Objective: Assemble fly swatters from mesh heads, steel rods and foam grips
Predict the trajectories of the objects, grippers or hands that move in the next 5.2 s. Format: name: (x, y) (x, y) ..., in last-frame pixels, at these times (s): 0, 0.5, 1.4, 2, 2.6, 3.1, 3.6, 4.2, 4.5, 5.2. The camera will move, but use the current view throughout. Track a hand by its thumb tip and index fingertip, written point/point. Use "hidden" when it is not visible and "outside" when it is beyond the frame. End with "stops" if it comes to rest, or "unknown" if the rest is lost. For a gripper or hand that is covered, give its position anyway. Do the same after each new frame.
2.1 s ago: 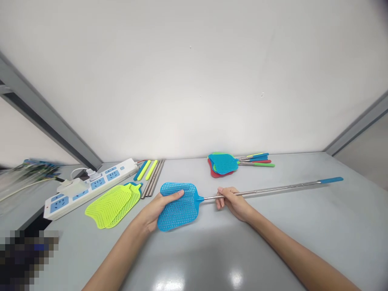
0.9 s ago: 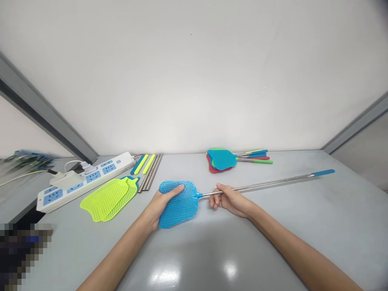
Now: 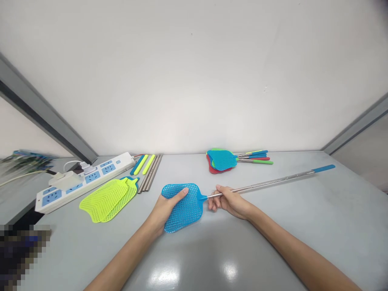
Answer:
blue fly swatter with telescopic steel rod: (244, 189) (245, 189) (244, 188) (248, 188) (251, 188) (253, 191) (245, 183) (232, 181) (233, 181) (231, 183)
left hand: (187, 190)/(189, 191) (189, 190)/(191, 191) (185, 187)/(188, 188) (184, 185)/(188, 184) (184, 186)/(188, 186) (184, 186)/(186, 186) (175, 181)/(178, 179) (160, 174)/(160, 172) (163, 177)/(163, 179) (197, 203)/(200, 183)
right hand: (217, 185)/(220, 206) (217, 184)/(220, 207) (218, 183)/(217, 204) (219, 182)/(219, 200) (219, 183)/(219, 198) (220, 184)/(221, 199) (229, 176)/(237, 189) (237, 171)/(240, 185) (238, 170)/(243, 186) (232, 173)/(236, 190)

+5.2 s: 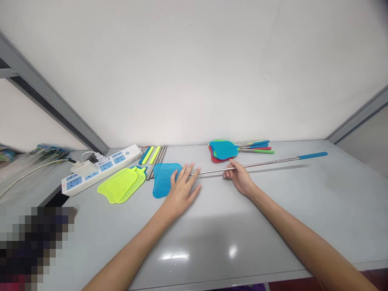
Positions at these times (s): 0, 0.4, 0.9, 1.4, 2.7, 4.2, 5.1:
blue fly swatter with telescopic steel rod: (230, 169) (231, 170) (231, 172) (232, 173) (231, 175) stops
left hand: (199, 187)/(202, 170) (192, 185)/(203, 173) (192, 186)/(204, 176) (201, 187)/(203, 187) (197, 189)/(196, 198) (200, 189)/(199, 198) (201, 189)/(198, 194)
right hand: (232, 160)/(235, 175) (231, 161)/(235, 177) (230, 162)/(233, 179) (236, 158)/(242, 172) (235, 162)/(239, 178) (221, 172)/(226, 187) (233, 164)/(236, 180)

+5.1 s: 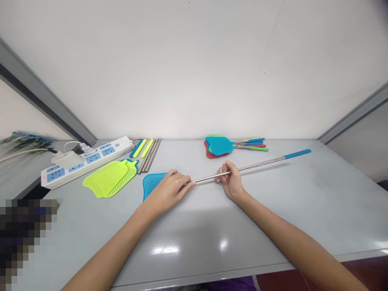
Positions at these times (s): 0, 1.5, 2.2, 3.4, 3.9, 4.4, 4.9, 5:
left hand: (194, 185)/(191, 189) (195, 187)/(189, 194) (193, 186)/(186, 195) (189, 185)/(182, 194) (190, 185)/(184, 193) (190, 184)/(187, 191) stops
right hand: (228, 160)/(230, 176) (238, 158)/(238, 170) (234, 157)/(235, 172) (226, 163)/(226, 178) (222, 162)/(223, 175) stops

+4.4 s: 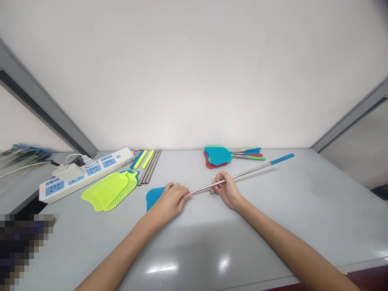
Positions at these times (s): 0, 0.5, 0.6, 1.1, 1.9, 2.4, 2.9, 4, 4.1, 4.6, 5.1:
left hand: (191, 195)/(188, 202) (192, 195)/(188, 203) (192, 195)/(189, 203) (192, 195)/(188, 203) (192, 195)/(189, 201) (190, 191)/(190, 196) (190, 192)/(188, 197) (188, 191)/(191, 190) (187, 191)/(191, 192) (189, 193)/(191, 196) (191, 196)/(188, 204)

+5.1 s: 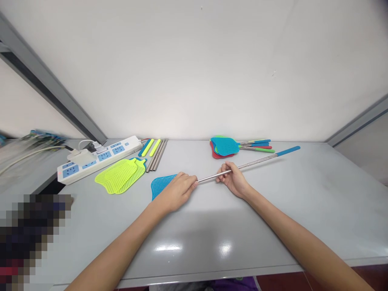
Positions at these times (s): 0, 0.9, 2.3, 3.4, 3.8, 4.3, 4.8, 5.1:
left hand: (198, 184)/(195, 191) (194, 182)/(192, 191) (192, 183)/(192, 192) (194, 187)/(196, 195) (198, 185)/(197, 193) (213, 205)/(225, 202) (197, 180)/(202, 183) (187, 176)/(192, 177)
right hand: (228, 161)/(229, 175) (224, 162)/(220, 179) (221, 168)/(213, 188) (217, 170)/(210, 193) (218, 169)/(210, 187) (218, 168)/(212, 184) (220, 165)/(212, 180) (222, 164)/(210, 180)

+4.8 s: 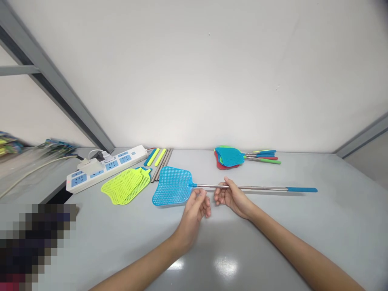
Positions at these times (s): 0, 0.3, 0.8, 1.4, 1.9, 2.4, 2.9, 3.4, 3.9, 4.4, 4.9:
blue fly swatter with telescopic steel rod: (229, 188) (229, 188) (226, 190) (229, 188) (229, 187) (229, 187) (228, 188) (229, 189) (232, 193) (236, 195) (239, 196)
left hand: (203, 193)/(208, 196) (193, 188)/(198, 189) (187, 182)/(191, 190) (194, 181)/(201, 190) (195, 180)/(201, 190) (194, 180)/(200, 184) (193, 180)/(198, 184) (193, 180)/(197, 190) (194, 183)/(200, 196) (200, 186)/(205, 200) (203, 189)/(211, 203)
right hand: (226, 177)/(218, 193) (228, 176)/(216, 192) (224, 181)/(214, 200) (224, 179)/(220, 198) (225, 179)/(220, 197) (224, 180)/(219, 198) (223, 179)/(218, 197) (224, 180)/(218, 199) (225, 183)/(221, 206) (223, 185)/(219, 210) (224, 186)/(221, 211)

